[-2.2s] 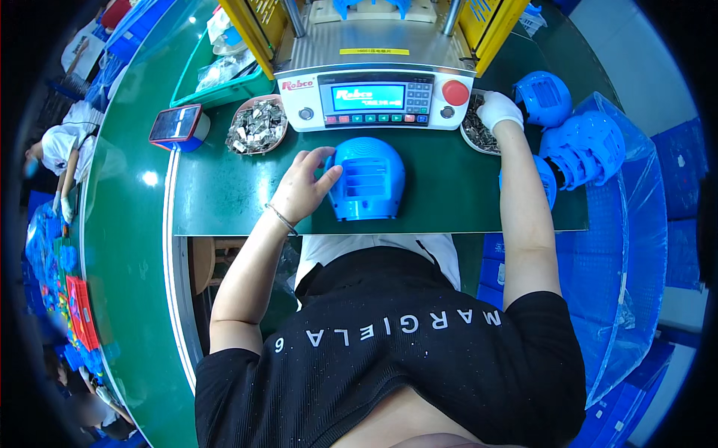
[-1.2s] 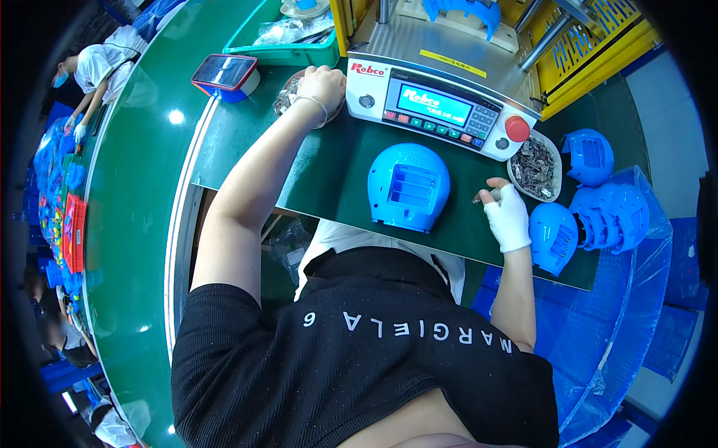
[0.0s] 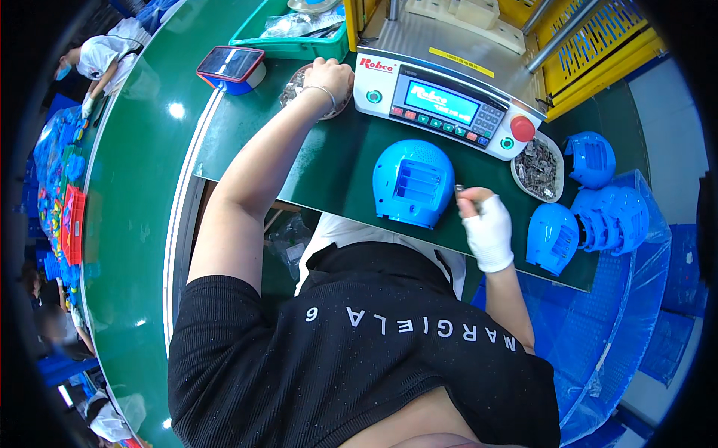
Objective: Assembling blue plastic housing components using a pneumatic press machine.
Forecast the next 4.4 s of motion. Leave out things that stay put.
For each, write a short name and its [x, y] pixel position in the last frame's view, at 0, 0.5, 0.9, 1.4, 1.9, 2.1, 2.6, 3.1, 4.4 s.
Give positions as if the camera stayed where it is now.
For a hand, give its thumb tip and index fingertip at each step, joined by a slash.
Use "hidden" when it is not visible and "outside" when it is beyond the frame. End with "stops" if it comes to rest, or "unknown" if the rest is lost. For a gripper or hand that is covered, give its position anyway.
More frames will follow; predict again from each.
blue plastic housing: [413, 183] [413, 183] [413, 183] [413, 183] [422, 174] [405, 178] [401, 166] [400, 177] [388, 172]
blue plastic housing: [469, 13] [469, 13] [469, 13] [469, 13] [469, 13] [469, 13] [469, 13] [469, 13] [587, 222]
small metal battery contact: [459, 188] [449, 181] [449, 179] [448, 181] [437, 189] hidden hidden hidden hidden
left hand: [347, 80]/[343, 77] [342, 74]/[339, 74] [329, 115]/[326, 110] [376, 167]/[379, 158] [378, 174]/[389, 166] [373, 172]/[382, 160] [369, 165]/[379, 152] outside [360, 175]/[347, 136]
right hand: [461, 203]/[465, 197] [454, 194]/[455, 184] [452, 196]/[454, 185] [452, 195]/[455, 184] [440, 199]/[443, 190] [413, 209]/[414, 201] [407, 202]/[411, 192] [510, 19]/[546, 8] [582, 256]/[612, 249]

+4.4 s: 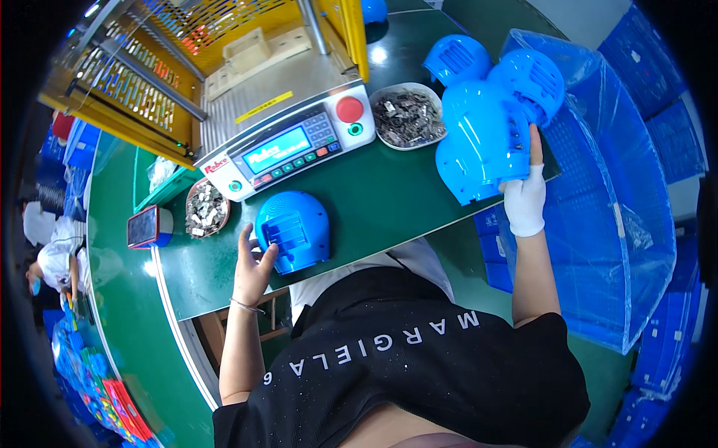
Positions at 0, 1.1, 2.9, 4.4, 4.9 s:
blue plastic housing: [292, 231] [257, 118] [254, 51] stops
blue plastic housing: [485, 129] [427, 176] [427, 176] [551, 160] [565, 188]
blue plastic housing: [462, 177] hidden hidden [479, 162] [478, 189]
left hand: [275, 248]/[250, 224] [235, 122]/[226, 115] [239, 194]/[217, 192] [448, 172]/[417, 157] [447, 192]/[423, 180]
right hand: [510, 161]/[535, 127] [294, 174]/[301, 88] [363, 133]/[383, 123] [548, 158]/[527, 143] [583, 187]/[560, 180]

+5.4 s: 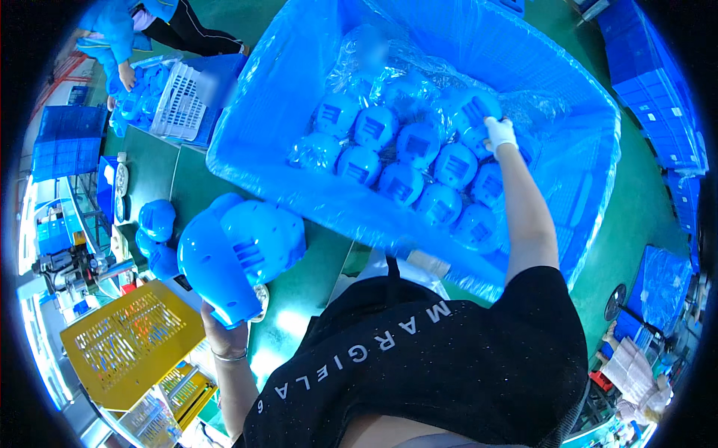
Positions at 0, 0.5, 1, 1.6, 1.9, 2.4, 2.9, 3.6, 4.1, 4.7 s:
blue plastic housing: [473, 114] [448, 115] [406, 94] stops
blue plastic housing: [219, 267] [297, 180] [388, 92] [377, 128] stops
blue plastic housing: [267, 239] [267, 239] [267, 239] [255, 255] [263, 237] [256, 182] [331, 102] [374, 97] [416, 95] [416, 95]
left hand: [202, 301]/[220, 278] [277, 188]/[246, 165] [357, 165]/[332, 114] [236, 275]/[212, 264] [246, 263]/[226, 252] [247, 226]/[200, 196] [264, 153]/[248, 124] [265, 157]/[264, 148] [259, 144]/[259, 138] [260, 141]/[260, 135]
right hand: [486, 118]/[501, 116] [442, 115]/[457, 104] [404, 92]/[418, 76] [396, 140]/[400, 119] [376, 154]/[375, 133] [292, 215]/[271, 134] [346, 106]/[364, 84] [379, 96]/[394, 80] [341, 126]/[330, 119] [405, 128]/[403, 117]

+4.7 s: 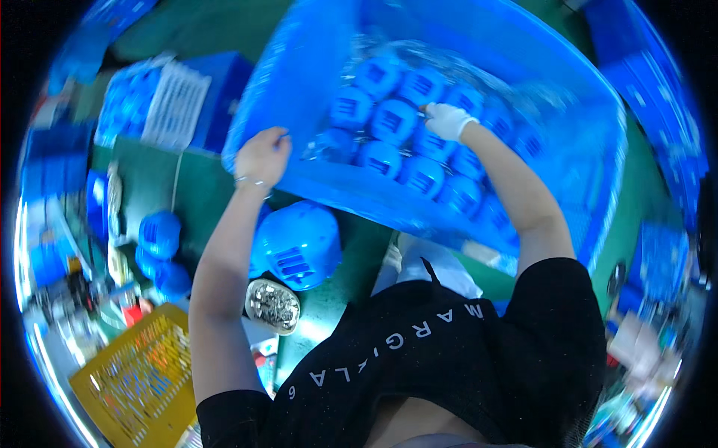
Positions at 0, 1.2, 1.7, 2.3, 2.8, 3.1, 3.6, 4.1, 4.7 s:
clear plastic sheet: hidden [558, 354] [593, 357] [624, 240] [550, 36] [473, 117] [491, 135] [482, 84] [463, 125]
left hand: [283, 139]/[281, 132] [589, 303]/[592, 299] [601, 324]/[597, 324] outside outside [262, 124]/[261, 126] [299, 108]/[300, 109] [269, 98]/[265, 101] [347, 161]/[339, 158]
right hand: [432, 123]/[426, 111] [549, 336]/[548, 334] [587, 345]/[598, 337] [645, 291]/[642, 290] [638, 146]/[634, 135] [543, 207]/[539, 204] [525, 213]/[522, 214] [543, 204]/[542, 198] [516, 241]/[511, 236]

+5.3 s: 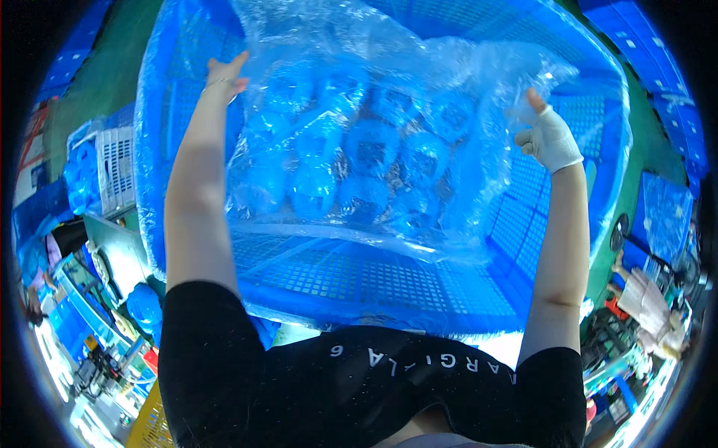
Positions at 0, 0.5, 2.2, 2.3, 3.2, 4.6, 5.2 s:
blue plastic housing: [241, 322] [241, 322] [241, 322] [241, 322] [169, 263] [191, 398] [200, 387]
clear plastic sheet: [376, 140] [374, 136] [325, 145] stops
left hand: [244, 56]/[216, 63] [220, 47]/[200, 48] [279, 336]/[275, 326] [277, 318]/[280, 305] [261, 319]/[272, 306] [152, 356]/[162, 349] [171, 372]/[177, 359]
right hand: [531, 97]/[514, 106] [563, 118]/[576, 116] [289, 271]/[271, 253] [242, 312]/[220, 296] [198, 236]/[143, 225] [212, 375]/[163, 396] [221, 369]/[166, 380]

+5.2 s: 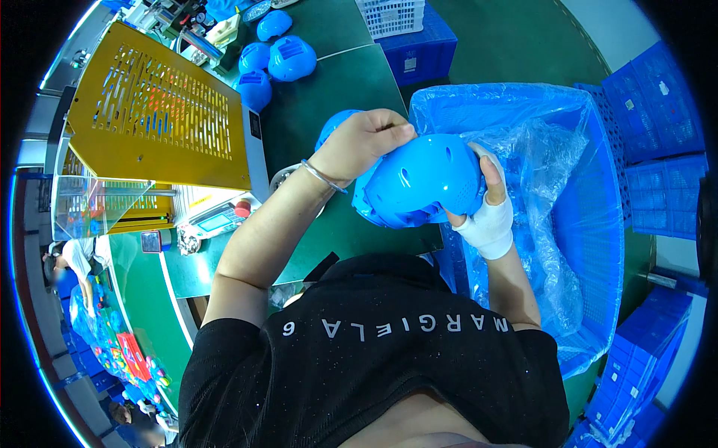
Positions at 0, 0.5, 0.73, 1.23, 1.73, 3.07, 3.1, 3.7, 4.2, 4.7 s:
blue plastic housing: [426, 179] [440, 181] [439, 187] [536, 169] [523, 162] [451, 166] stops
blue plastic housing: [370, 206] [370, 206] [370, 206] [370, 206] [370, 206] [385, 187] [384, 187] [529, 159] [528, 173] [478, 201]
blue plastic housing: hidden hidden hidden hidden hidden hidden hidden [386, 192] [363, 155] [385, 153]
left hand: [413, 135]/[411, 139] [379, 96]/[393, 105] [383, 81]/[391, 92] [348, 140]/[356, 143] [343, 198]/[348, 202] [354, 202]/[364, 204] [353, 203]/[363, 204] [361, 198]/[368, 198] [384, 154]/[421, 168] [397, 157]/[430, 175]
right hand: [444, 201]/[481, 156] [458, 202]/[500, 153] [458, 207]/[496, 158] [535, 171]/[501, 154] [526, 163]/[491, 150] [398, 194]/[391, 156] [398, 193]/[390, 154] [527, 156]/[496, 138] [519, 167]/[492, 157] [507, 192]/[498, 187]

